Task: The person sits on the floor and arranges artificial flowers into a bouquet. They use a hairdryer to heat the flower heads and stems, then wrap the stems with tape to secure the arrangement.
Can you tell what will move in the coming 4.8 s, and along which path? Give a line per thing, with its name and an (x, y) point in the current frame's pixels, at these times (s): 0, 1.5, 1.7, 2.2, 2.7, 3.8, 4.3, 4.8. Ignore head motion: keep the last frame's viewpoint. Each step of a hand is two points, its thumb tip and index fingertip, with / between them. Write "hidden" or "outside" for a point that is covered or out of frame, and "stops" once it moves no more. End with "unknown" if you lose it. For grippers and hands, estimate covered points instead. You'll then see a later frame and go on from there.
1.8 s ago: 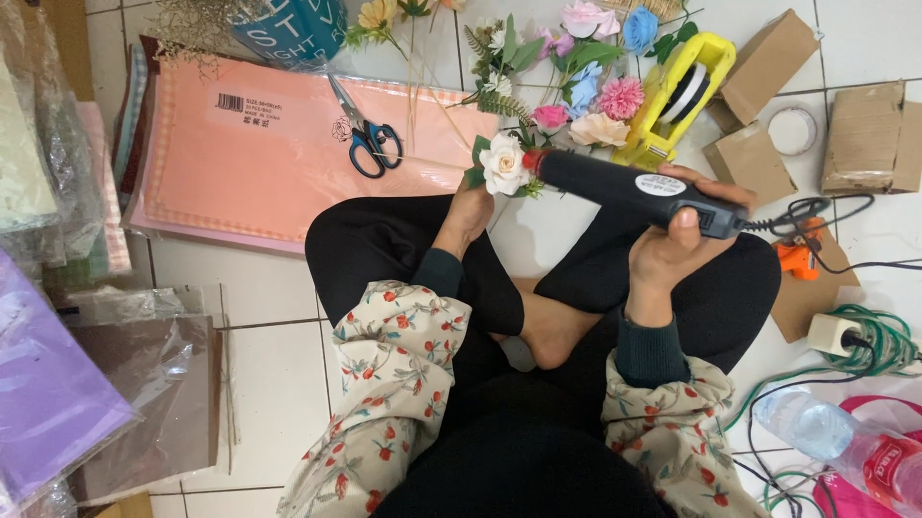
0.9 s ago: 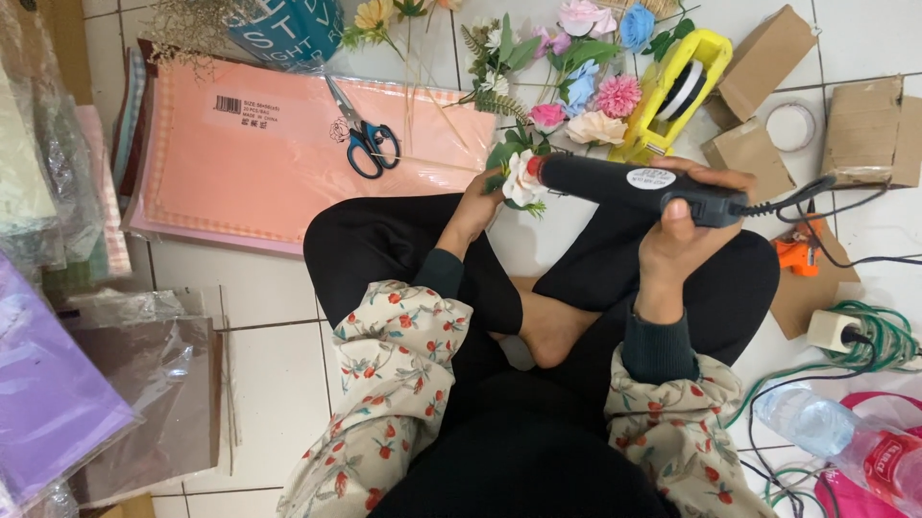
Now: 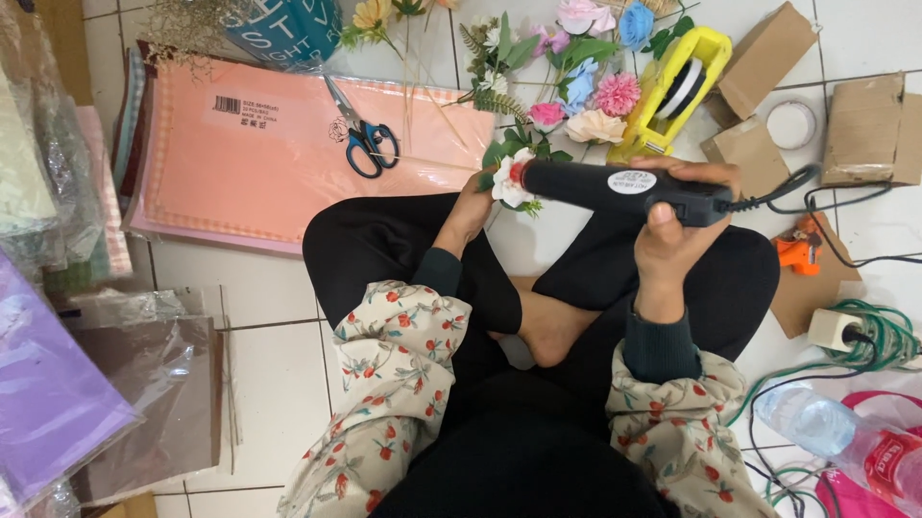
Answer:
black heat gun with red nozzle: (622, 189) (648, 178) (651, 174) (557, 202) (574, 202) (563, 193) stops
white rose sprig with leaves and buds: (510, 181) (504, 166) (489, 161) (458, 131) (467, 134) (367, 129) (386, 124) (424, 109)
thin wooden skewer: (432, 164) (432, 164) (432, 164) (432, 164) (432, 164) (437, 160) (443, 143) (480, 145)
left hand: (521, 176)/(515, 158) (504, 184)/(500, 159) (492, 170)/(480, 148) (466, 152)/(467, 136) (484, 154)/(474, 133) (421, 147)/(426, 142) (437, 145)/(441, 141) (469, 139)/(474, 135)
right hand: (655, 200)/(673, 174) (740, 192)/(728, 170) (740, 173)/(714, 176) (621, 186)/(600, 203) (617, 190)/(630, 190) (452, 175)/(448, 164) (473, 171)/(465, 151) (544, 189)/(508, 163)

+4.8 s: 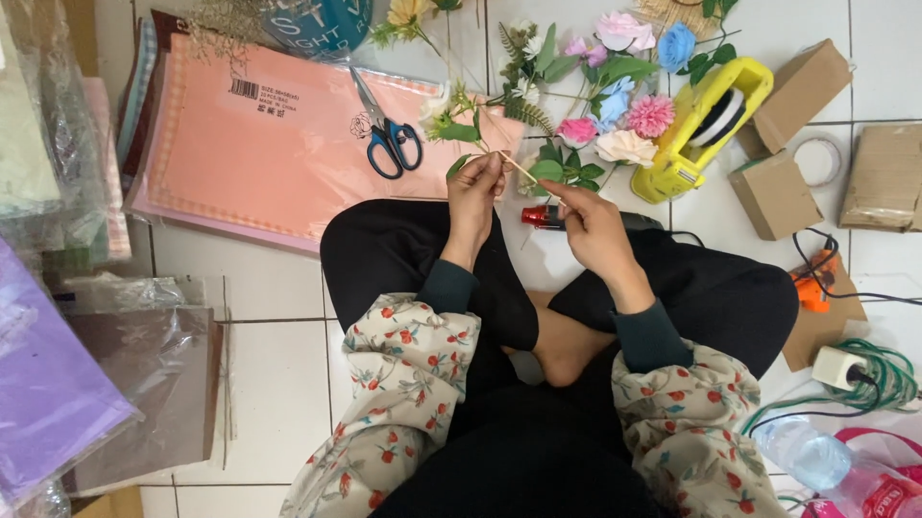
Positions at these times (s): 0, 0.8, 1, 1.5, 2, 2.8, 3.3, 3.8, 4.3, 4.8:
white rose sprig with leaves and buds: (455, 118) (580, 161) (627, 154) (621, 138) (651, 127) (629, 156) (627, 153) (639, 143) (618, 102) (597, 95)
thin wooden skewer: (530, 177) (738, 236) (754, 235) (749, 233) (759, 225) (718, 210) (706, 204) (702, 205) (689, 205) (637, 267)
left hand: (498, 154)/(504, 150) (640, 190)/(639, 188) (662, 189)/(661, 193) (688, 160)/(676, 162) (673, 176)/(667, 179) (678, 189)/(655, 173) (676, 188)/(657, 179) (680, 181)/(651, 175) (663, 168)/(650, 171) (616, 178)/(618, 183)
right hand: (573, 213)/(540, 184) (655, 202)/(653, 198) (680, 196)/(675, 195) (680, 196)/(671, 199) (693, 180)/(686, 175) (682, 183)/(680, 201) (671, 185)/(677, 200) (679, 189)/(678, 200) (650, 179)/(646, 193) (611, 202)/(602, 207)

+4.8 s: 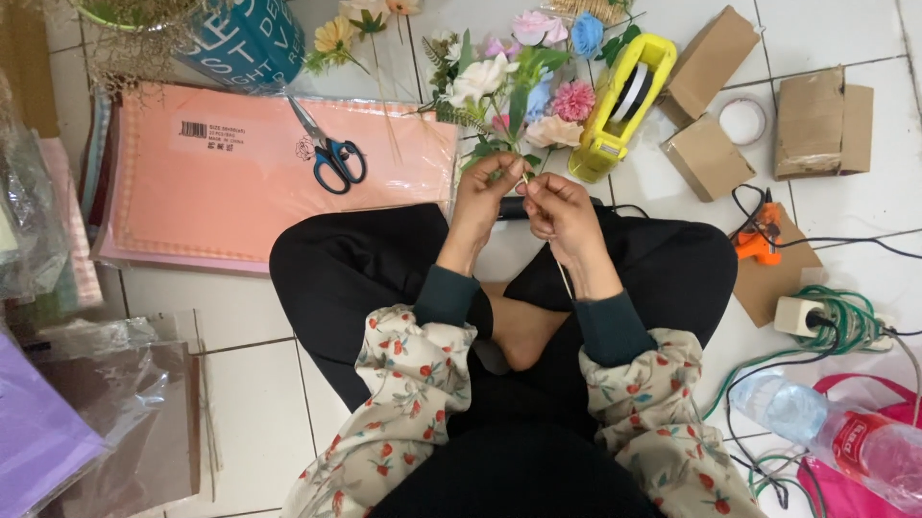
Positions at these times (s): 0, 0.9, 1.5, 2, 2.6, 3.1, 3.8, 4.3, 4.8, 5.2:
white rose sprig with leaves and buds: (494, 86) (515, 102) (523, 98) (520, 105) (517, 129) (554, 120) (556, 120) (558, 117) (556, 147) (558, 149)
thin wooden skewer: (547, 237) (542, 209) (545, 206) (550, 211) (627, 216) (668, 208) (660, 200) (626, 161) (618, 184) (618, 183)
left hand: (526, 160)/(530, 165) (542, 183)/(539, 192) (546, 182)/(543, 196) (550, 185)/(551, 201) (570, 166)/(591, 163) (610, 153)/(598, 140) (598, 162)/(595, 163) (610, 149)/(599, 137) (616, 175)/(590, 157) (612, 176)/(603, 172)
right hand: (529, 183)/(522, 189) (544, 200)/(542, 208) (548, 204)/(543, 213) (548, 204)/(551, 218) (583, 181)/(584, 190) (615, 180)/(611, 178) (615, 167)/(609, 164) (622, 157)/(616, 155) (598, 159)/(600, 181) (604, 168)/(608, 181)

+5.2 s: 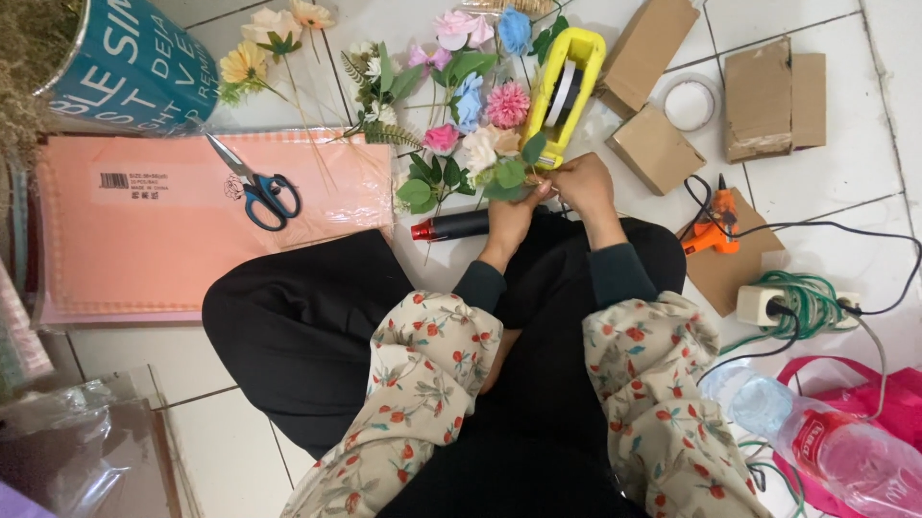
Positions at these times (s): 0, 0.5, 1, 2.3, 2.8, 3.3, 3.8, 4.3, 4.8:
white rose sprig with leaves and buds: (496, 158) (439, 121) (401, 139) (417, 144) (419, 140) (435, 130) (418, 132) (438, 125) (421, 130)
thin wooden skewer: (562, 187) (523, 188) (484, 281) (488, 284) (493, 279) (477, 281) (478, 280) (470, 274) (463, 260)
left hand: (554, 182)/(545, 178) (515, 171)/(508, 165) (465, 207)/(466, 221) (467, 214)/(479, 220) (480, 212)/(479, 212) (468, 208)/(478, 218) (465, 206)/(485, 213) (462, 206)/(485, 217) (453, 194)/(444, 172)
right hand: (547, 173)/(552, 186) (519, 191)/(515, 194) (472, 232)/(469, 243) (477, 233)/(477, 248) (481, 223)/(488, 244) (473, 229)/(474, 240) (471, 230)/(473, 241) (475, 231)/(469, 241) (464, 234)/(458, 232)

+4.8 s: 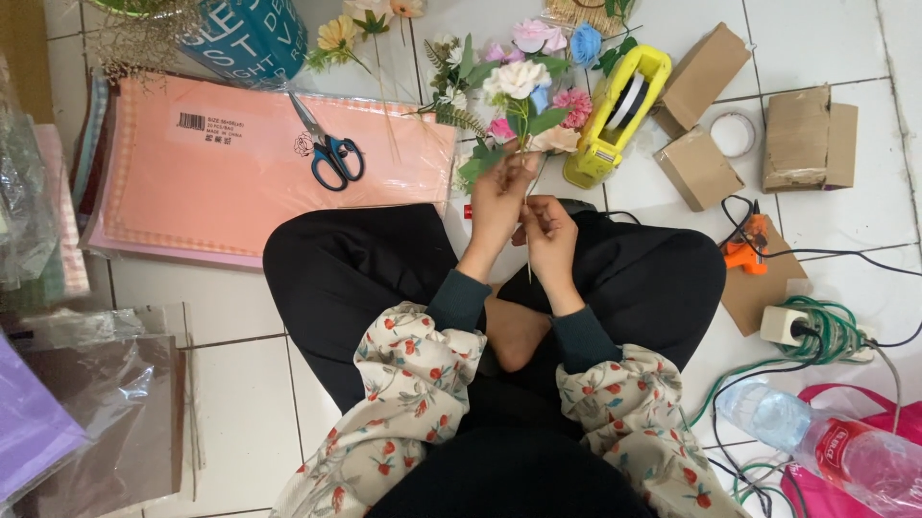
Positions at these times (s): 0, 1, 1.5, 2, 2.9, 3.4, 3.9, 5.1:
black heat gun with red nozzle: (571, 207) (571, 207) (571, 207) (571, 207) (571, 207) (571, 207) (571, 207) (511, 205)
white rose sprig with leaves and buds: (520, 94) (463, 113) (443, 111) (370, 114) (284, 140) stops
thin wooden skewer: (526, 227) (485, 208) (477, 204) (418, 186) (357, 157) stops
cream rose with green leaves: (470, 171) (470, 171) (470, 171) (470, 171) (464, 158) (479, 181) (500, 139) (455, 140)
left hand: (531, 161)/(523, 143) (503, 137)/(496, 137) (473, 135)/(475, 131) (430, 169)/(430, 158) (436, 149)/(440, 155) (462, 171)/(473, 148) (473, 192)/(478, 182) (453, 182)/(462, 179)
right hand: (524, 208)/(519, 205) (510, 211)/(504, 212) (502, 219)/(494, 214) (475, 229)/(464, 224) (503, 195)/(499, 190) (514, 194)/(505, 190) (494, 197)/(490, 192) (563, 202)/(552, 221)

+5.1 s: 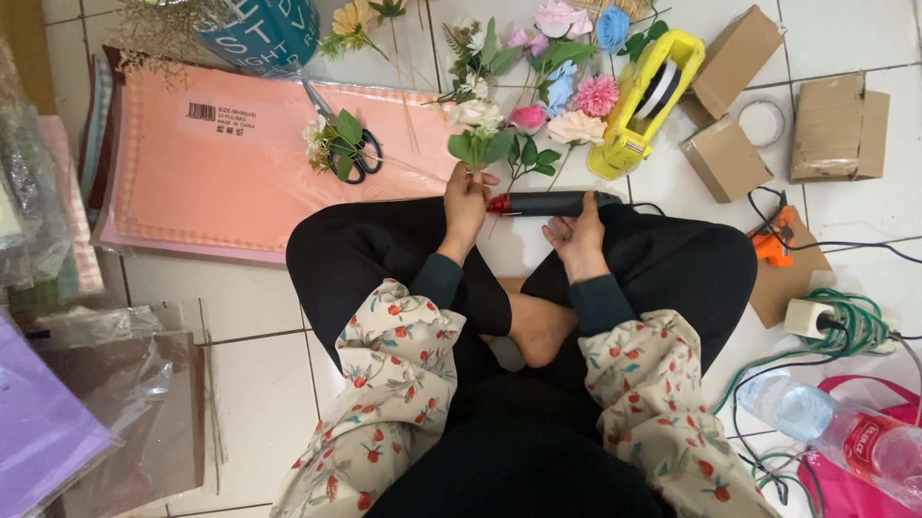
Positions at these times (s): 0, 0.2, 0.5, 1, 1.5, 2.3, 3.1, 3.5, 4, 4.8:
black heat gun with red nozzle: (555, 203) (558, 195) (561, 191) (529, 185) (614, 160) (655, 189) (640, 195) (651, 187) (636, 198) (638, 202)
cream rose with green leaves: (480, 129) (460, 133) (492, 146) (454, 158) (488, 132) (509, 171) (504, 176) (497, 178) (499, 169) (503, 176)
left hand: (475, 172)/(484, 169) (464, 172)/(469, 171) (507, 180)/(500, 182) (504, 174)/(486, 198) (476, 157)/(471, 146) (485, 188)/(500, 161) (503, 182)/(508, 173) (504, 188)/(502, 161) (499, 184)/(502, 163) (504, 180)/(502, 156)
right hand: (587, 192)/(573, 211) (574, 182)/(577, 202) (563, 194)/(584, 192) (567, 185)/(562, 172) (682, 177)/(674, 163) (729, 205)/(731, 181) (693, 212)/(702, 181) (702, 205)/(717, 177) (695, 218)/(703, 184) (692, 214)/(701, 188)

